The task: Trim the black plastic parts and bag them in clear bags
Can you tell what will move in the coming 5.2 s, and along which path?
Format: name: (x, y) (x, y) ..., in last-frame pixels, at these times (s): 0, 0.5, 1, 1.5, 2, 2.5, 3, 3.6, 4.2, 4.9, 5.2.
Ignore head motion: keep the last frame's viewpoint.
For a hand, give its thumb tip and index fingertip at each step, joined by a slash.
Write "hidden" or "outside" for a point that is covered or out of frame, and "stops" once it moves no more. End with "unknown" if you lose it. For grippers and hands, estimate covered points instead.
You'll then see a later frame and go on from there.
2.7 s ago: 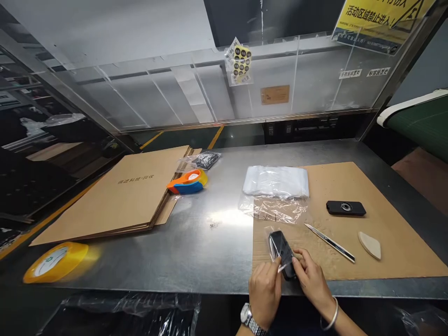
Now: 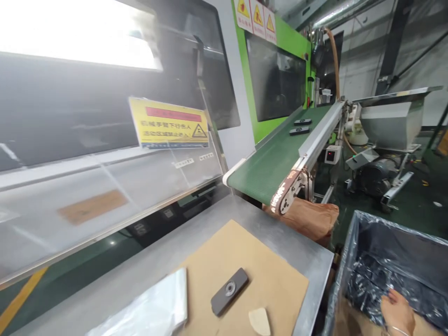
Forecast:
black plastic shell part: (230, 291) (231, 292) outside outside outside outside hidden outside hidden hidden hidden
right hand: (386, 291)/(386, 283) (232, 294)/(225, 284) outside unknown

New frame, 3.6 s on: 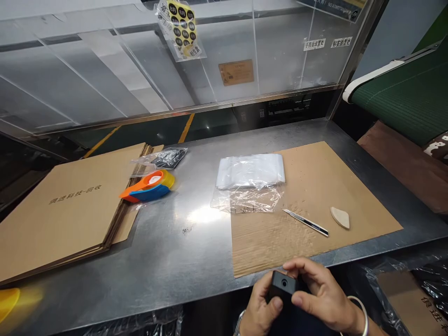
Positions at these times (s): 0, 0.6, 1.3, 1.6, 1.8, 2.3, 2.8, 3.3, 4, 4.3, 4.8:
black plastic shell part: (283, 287) (272, 290) (288, 305) (288, 305) (287, 303) (285, 308) (282, 302) (276, 285) (268, 282) (267, 280) (273, 290)
beige wedge sponge: (340, 217) (340, 217) (340, 217) (340, 217) (340, 217) (340, 217) (340, 217) (339, 212) (284, 276) (290, 266) (314, 236)
left hand: (280, 301)/(290, 281) (260, 296)/(280, 274) (274, 292)/(304, 318) (273, 292)/(302, 299) (278, 308)/(299, 291) (275, 335)/(291, 288) (285, 326)/(282, 281) (281, 307)/(270, 266) (268, 281)/(261, 267) (272, 282)/(256, 264) (255, 282)/(289, 292)
right hand: (294, 301)/(284, 271) (294, 268)/(285, 260) (302, 291)/(293, 284) (301, 288)/(297, 284) (300, 287)/(291, 274) (302, 310)/(293, 286) (301, 265)/(291, 251) (336, 217)/(331, 206) (292, 291)/(275, 266) (297, 280)/(281, 259) (319, 218)/(317, 209)

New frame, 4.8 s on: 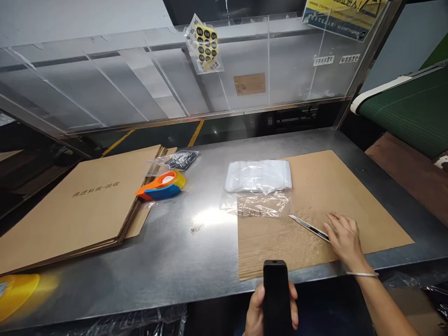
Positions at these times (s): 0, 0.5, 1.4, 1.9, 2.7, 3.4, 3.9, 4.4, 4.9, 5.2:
black plastic shell part: (277, 298) (285, 302) (262, 280) (244, 275) (232, 276) (230, 278) (230, 278) (233, 275) (254, 276) (253, 276)
utility knife: (311, 229) (311, 229) (302, 222) (288, 274) (265, 310) (267, 312) (266, 315) (276, 292) (276, 291) (278, 296)
beige wedge sponge: (322, 240) (335, 223) stops
left hand: (263, 283)/(296, 295) (273, 284)/(306, 312) (250, 259)/(266, 256) (228, 265)/(247, 256) (213, 275)/(230, 255) (211, 280)/(231, 259) (212, 283)/(229, 259) (214, 272)/(228, 255) (241, 259)/(262, 262) (241, 259)/(261, 261)
right hand: (326, 225)/(323, 216) (293, 278)/(290, 278) (306, 225)/(305, 224) (293, 279)/(296, 296) (269, 314)/outside (271, 318)/outside (270, 319)/outside (282, 301)/(282, 312) (285, 297)/(273, 293) (287, 303)/(277, 294)

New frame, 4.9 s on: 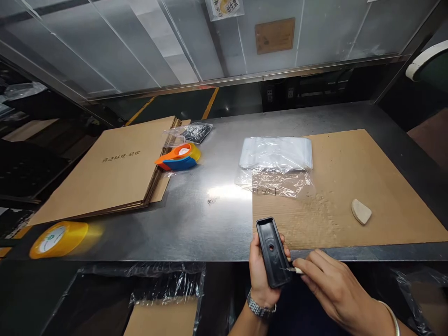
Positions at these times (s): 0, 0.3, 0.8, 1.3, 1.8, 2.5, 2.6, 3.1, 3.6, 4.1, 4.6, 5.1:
black plastic shell part: (272, 251) (272, 251) (234, 278) (232, 284) (232, 284) (238, 261) (242, 256) (249, 257) (252, 256) (259, 251) (264, 251) (265, 249)
utility knife: (299, 271) (301, 275) (292, 289) (287, 290) (286, 289) (293, 271) (297, 270) (300, 274) (303, 272) (304, 270) (303, 272) (301, 275)
left hand: (259, 233)/(282, 239) (259, 234)/(280, 238) (217, 308)/(212, 257) (218, 320)/(207, 265) (218, 323)/(206, 272) (216, 274)/(234, 245) (220, 258)/(235, 236) (228, 257)/(241, 233) (232, 253)/(249, 235) (242, 239)/(262, 233) (249, 237)/(273, 235) (249, 244)/(270, 234)
right hand: (306, 276)/(293, 270) (308, 282)/(297, 271) (299, 291)/(290, 284) (303, 289)/(289, 281) (304, 288)/(290, 280) (304, 277)/(293, 261) (305, 276)/(293, 262) (305, 278)/(296, 264) (307, 275)/(298, 262) (310, 274)/(303, 267) (308, 273)/(315, 283) (301, 273)/(308, 297)

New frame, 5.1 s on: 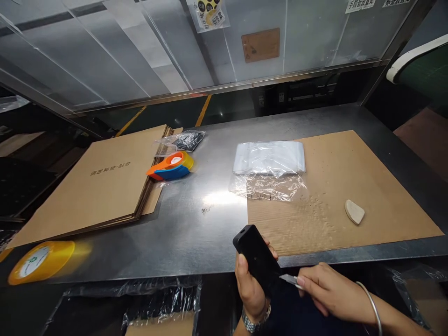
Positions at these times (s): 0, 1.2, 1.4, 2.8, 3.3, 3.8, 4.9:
black plastic shell part: (258, 259) (298, 285) (304, 292) (299, 284) (292, 283) (286, 274) (290, 271)
utility knife: (297, 282) (298, 268) (307, 243) (313, 248) (325, 246) (307, 275) (323, 252)
left hand: (241, 254)/(263, 242) (287, 253)/(305, 269) (291, 256)/(319, 283) unknown
right hand: (296, 280)/(305, 304) (294, 273)/(307, 282) (300, 248)/(302, 248) (301, 258)/(306, 262) (307, 244)/(316, 258) (299, 300)/(300, 274) (308, 259)/(308, 257)

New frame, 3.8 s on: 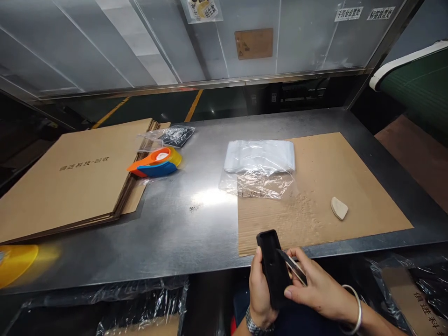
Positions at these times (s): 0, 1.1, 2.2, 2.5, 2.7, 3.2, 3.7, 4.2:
black plastic shell part: (274, 268) (278, 265) (280, 275) (280, 274) (282, 274) stops
utility knife: (294, 268) (310, 245) (291, 265) (291, 264) (294, 256) (291, 265) stops
left hand: (261, 246)/(285, 255) (260, 245)/(281, 245) (274, 265)/(267, 246) (275, 267)/(267, 247) (275, 266)/(269, 247) (277, 270)/(273, 250) stops
right hand: (286, 292)/(288, 267) (296, 252)/(295, 251) (295, 269)/(285, 260) (297, 266)/(289, 260) (297, 258)/(296, 268) (295, 269)/(285, 260) stops

